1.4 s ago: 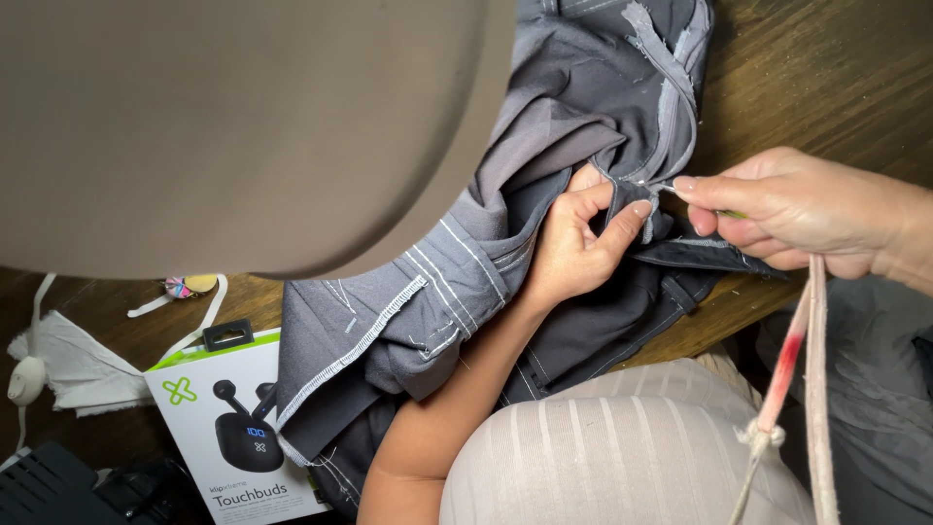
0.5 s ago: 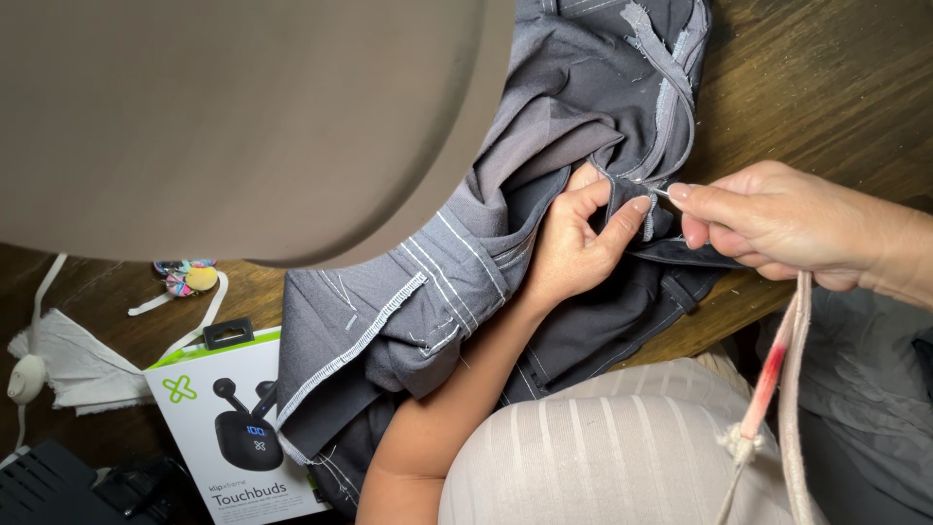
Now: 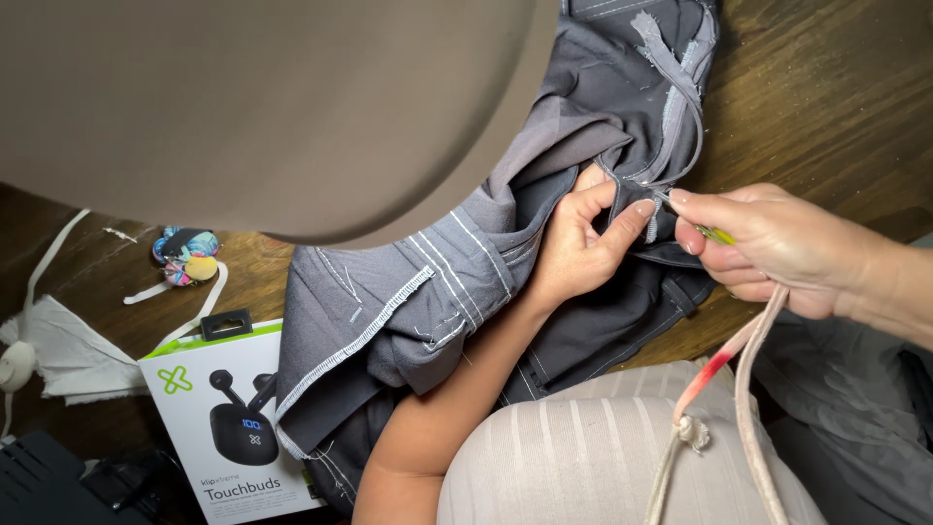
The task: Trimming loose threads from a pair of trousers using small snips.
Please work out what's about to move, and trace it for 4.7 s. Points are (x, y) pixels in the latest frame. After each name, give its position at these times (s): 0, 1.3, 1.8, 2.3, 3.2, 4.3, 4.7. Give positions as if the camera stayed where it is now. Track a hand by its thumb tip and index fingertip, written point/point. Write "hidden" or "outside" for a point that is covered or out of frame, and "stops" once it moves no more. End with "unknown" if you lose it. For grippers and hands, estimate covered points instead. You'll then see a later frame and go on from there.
yellow-green thread snips: (700, 223) (692, 223) (693, 226) (689, 219) (681, 219) (746, 104) (718, 124)
left hand: (648, 203)/(647, 219) (648, 205)/(642, 223) (644, 204)/(643, 220) (645, 203)/(644, 221) (642, 204)/(641, 225) (656, 204)/(662, 207) (654, 211)/(644, 205)
right hand: (668, 192)/(693, 249) (676, 194)/(693, 255) (678, 194)/(675, 256) (675, 199)/(694, 250) (672, 203)/(689, 255) (661, 136)/(711, 101) (653, 147)/(680, 124)

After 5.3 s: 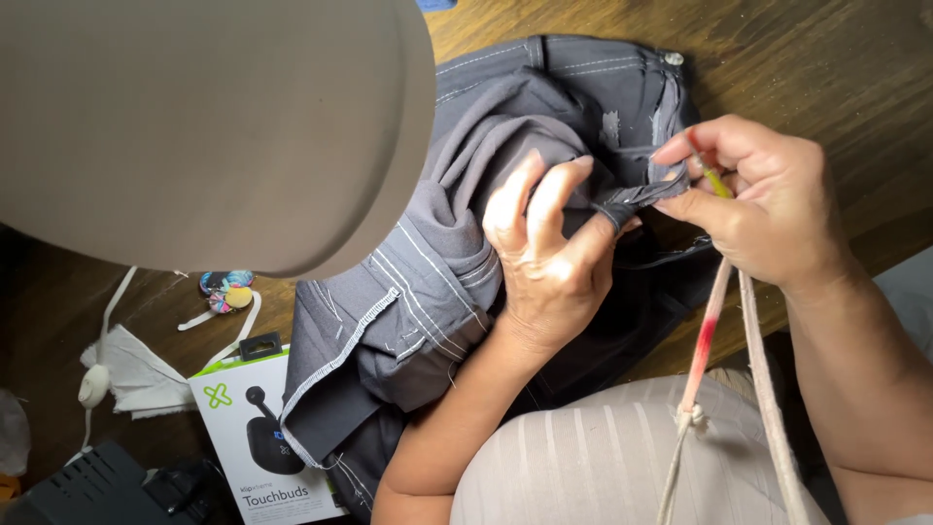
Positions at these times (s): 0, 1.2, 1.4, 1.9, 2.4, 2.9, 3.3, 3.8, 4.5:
gray trousers with white stitching: (478, 242) (508, 241) (511, 240) (514, 238) (515, 239) (516, 240) (515, 240) (519, 240) (523, 244)
yellow-green thread snips: (710, 172) (694, 281) (680, 266) (685, 265) (677, 257) (673, 254) (690, 281) (698, 289) (699, 282)
left hand: (628, 213)/(612, 214) (642, 249)/(644, 242) (639, 247)/(644, 237) (641, 243)/(642, 238) (640, 239)/(638, 236) (638, 238)/(641, 235) (635, 240)/(640, 236) (645, 244)/(647, 237) (646, 247)/(642, 242)
right hand: (653, 195)/(662, 160) (673, 286)/(683, 262) (664, 274)/(674, 255) (666, 259)/(669, 255) (663, 261)/(659, 255) (661, 256)/(655, 276) (674, 252)/(668, 292) (680, 259)/(665, 293) (684, 261)/(666, 294)

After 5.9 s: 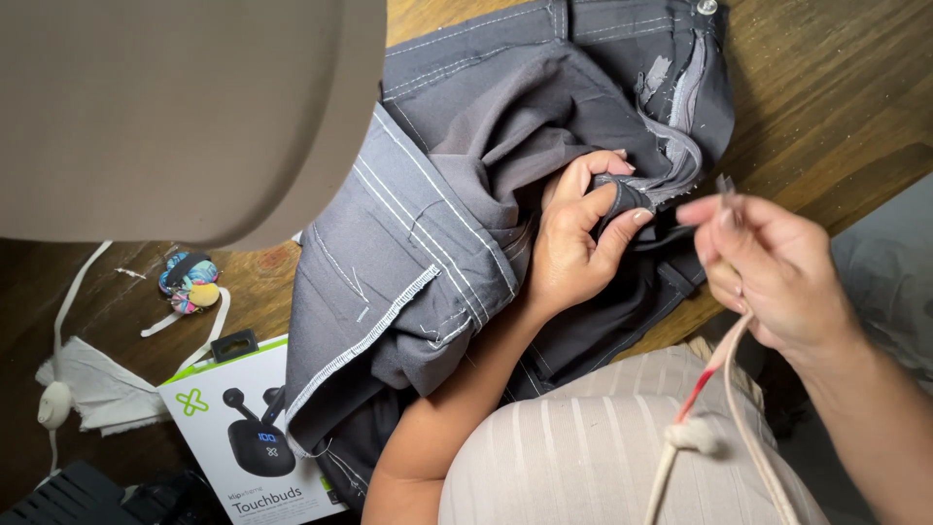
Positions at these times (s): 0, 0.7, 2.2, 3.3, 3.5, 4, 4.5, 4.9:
yellow-green thread snips: (730, 216) (705, 192) (739, 179) (676, 239) (676, 236) (678, 234) (668, 243) (665, 240)
left hand: (640, 211)/(630, 213) (668, 229)/(602, 257) (642, 215)/(616, 218) (636, 224)/(632, 204) (626, 215)/(629, 205) (621, 211)/(629, 208) (620, 204)/(628, 201) (623, 211)/(625, 201)
right hand: (718, 222)/(685, 217) (668, 192)/(669, 197) (680, 168)/(718, 148) (660, 242)/(653, 263) (659, 241)/(656, 262) (660, 240)/(657, 260) (648, 240)/(647, 287) (645, 240)/(640, 276)

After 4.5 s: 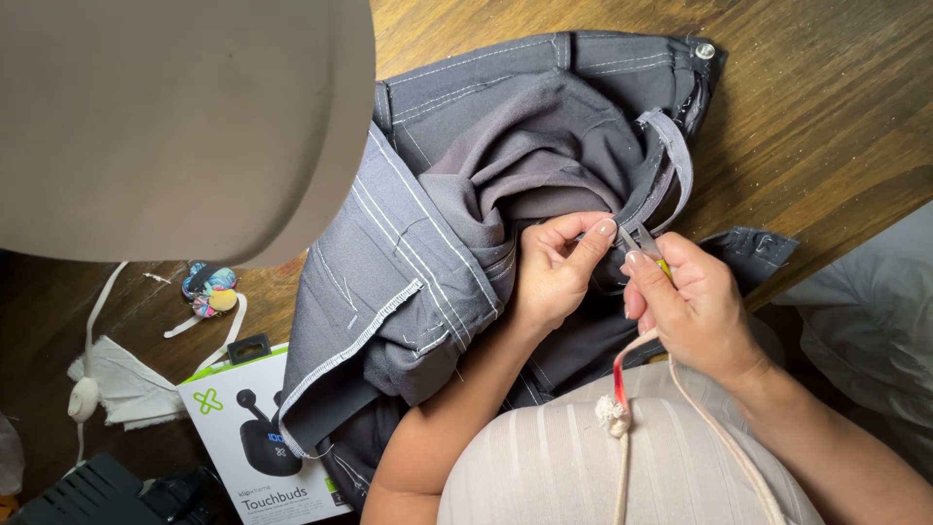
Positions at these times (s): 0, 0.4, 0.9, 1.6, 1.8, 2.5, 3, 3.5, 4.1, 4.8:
gray trousers with white stitching: (499, 229) (495, 229) (494, 230) (462, 249) (453, 274) (424, 296) (425, 275) stops
yellow-green thread snips: (652, 258) (650, 256) (749, 252) (726, 209) (721, 209) (665, 260) (672, 212) (696, 258) (651, 274) (661, 273)
left hand: (609, 221)/(617, 218) (611, 227)/(614, 217) (608, 256)/(619, 236) (602, 246)/(586, 236) (621, 259)/(620, 259) (625, 261)/(582, 270) (595, 258)/(598, 256) (589, 258)/(582, 256) (599, 270)/(588, 298) (598, 275)/(576, 306)
right hand: (632, 255)/(632, 301) (630, 255)/(626, 291) (696, 224)/(707, 215) (692, 199)/(702, 194) (688, 201)/(690, 205) (631, 256)/(627, 262) (636, 204)/(650, 217) (674, 267)/(669, 224) (625, 281)/(637, 253) (635, 271)/(645, 258)

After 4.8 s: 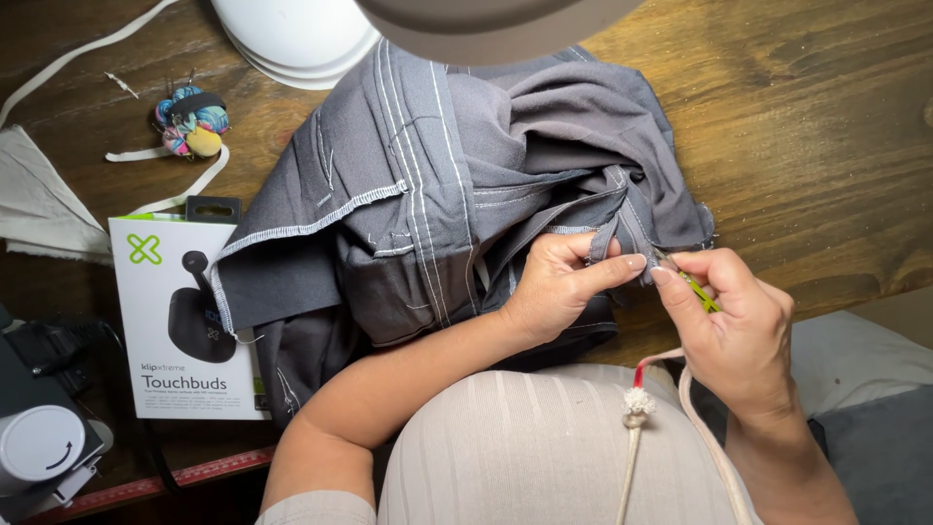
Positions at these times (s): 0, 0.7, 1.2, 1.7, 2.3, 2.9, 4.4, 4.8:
yellow-green thread snips: (687, 283) (686, 285) (693, 268) (712, 243) (690, 296) (687, 287) (683, 289) (685, 295)
left hand: (642, 263)/(607, 285) (640, 264)/(602, 285) (633, 264)/(602, 279) (638, 265)/(647, 243) (632, 255)/(637, 266) (638, 258)/(638, 276) (641, 264)/(629, 284) (640, 262)/(616, 288)
right hand: (663, 274)/(675, 266) (664, 280)/(672, 272) (651, 248)/(656, 246) (687, 222)/(696, 223) (664, 292)/(679, 269) (662, 280)/(674, 264) (658, 276)/(671, 275) (661, 281)/(672, 279)

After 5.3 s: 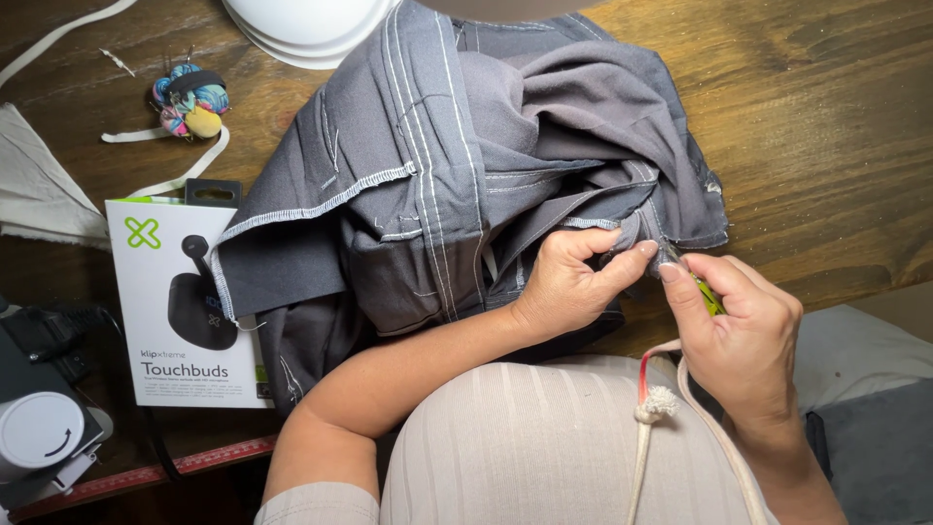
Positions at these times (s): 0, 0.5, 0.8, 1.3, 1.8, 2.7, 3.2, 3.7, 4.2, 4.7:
yellow-green thread snips: (695, 283) (689, 278) (700, 288) (733, 224) (719, 250) (700, 275) (700, 272) stops
left hand: (650, 252)/(614, 278) (648, 251)/(606, 279) (647, 250)/(609, 277) (646, 254)/(624, 275) (643, 224)/(650, 225) (644, 231)/(647, 242) stops
right hand: (670, 268)/(681, 268) (664, 266)/(676, 265) (665, 278)/(674, 273) (698, 194)/(711, 202) (687, 226)/(690, 234) (677, 272)/(696, 253) (678, 267)/(695, 252) (673, 267)/(694, 258) (675, 269)/(693, 262) (664, 267)/(695, 261)

